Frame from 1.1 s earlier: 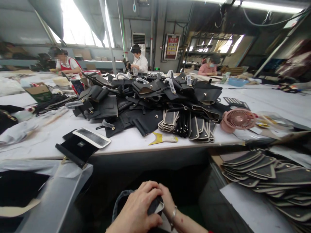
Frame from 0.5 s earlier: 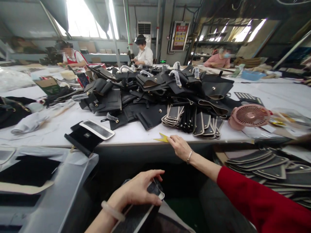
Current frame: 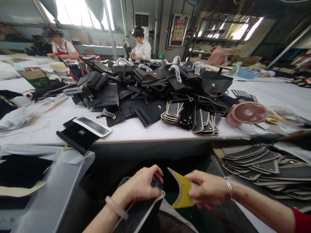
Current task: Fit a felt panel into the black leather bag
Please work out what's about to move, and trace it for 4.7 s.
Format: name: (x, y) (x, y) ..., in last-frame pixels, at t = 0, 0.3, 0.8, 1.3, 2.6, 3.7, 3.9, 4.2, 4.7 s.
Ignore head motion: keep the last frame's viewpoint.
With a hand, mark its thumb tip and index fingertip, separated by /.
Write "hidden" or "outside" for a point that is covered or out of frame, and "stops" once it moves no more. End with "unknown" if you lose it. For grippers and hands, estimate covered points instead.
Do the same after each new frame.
yellow notched scraper: (186, 191) (173, 202) (171, 203) (166, 204) (176, 190) (147, 171) (150, 170) (172, 175) (157, 167)
black leather bag with felt panel: (143, 210) (146, 211) (144, 209) (141, 205) (143, 210) (144, 203) (144, 205) (141, 210) (144, 203)
left hand: (159, 194)/(164, 179) (158, 193)/(162, 176) (157, 191)/(162, 174) (154, 188)/(161, 174) (148, 177)/(152, 175) (147, 180)/(153, 177) (147, 179)/(152, 180) (148, 178)/(151, 181) (144, 179)/(138, 161)
right hand: (186, 198)/(183, 197) (171, 202)/(172, 204) (167, 202)/(169, 205) (160, 200)/(163, 209) (172, 185)/(164, 197) (139, 175)/(140, 180) (145, 172)/(148, 175) (165, 176)/(176, 181) (143, 164)/(151, 164)

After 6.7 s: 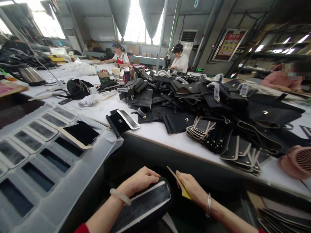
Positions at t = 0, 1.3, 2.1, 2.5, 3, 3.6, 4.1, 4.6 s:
yellow notched scraper: (182, 187) (169, 175) (109, 200) (102, 203) (102, 202) (108, 201) (118, 205) (103, 193)
black leather bag with felt panel: hidden (137, 214) (118, 222) (118, 218) (118, 216) (123, 214) (126, 215) (122, 212)
right hand: (175, 170)/(176, 187) (167, 178)/(164, 168) (93, 203)/(105, 198) (84, 217)/(98, 203) (81, 221)/(95, 206) (88, 220)/(101, 205) (99, 207)/(115, 203) (92, 215)/(96, 208)

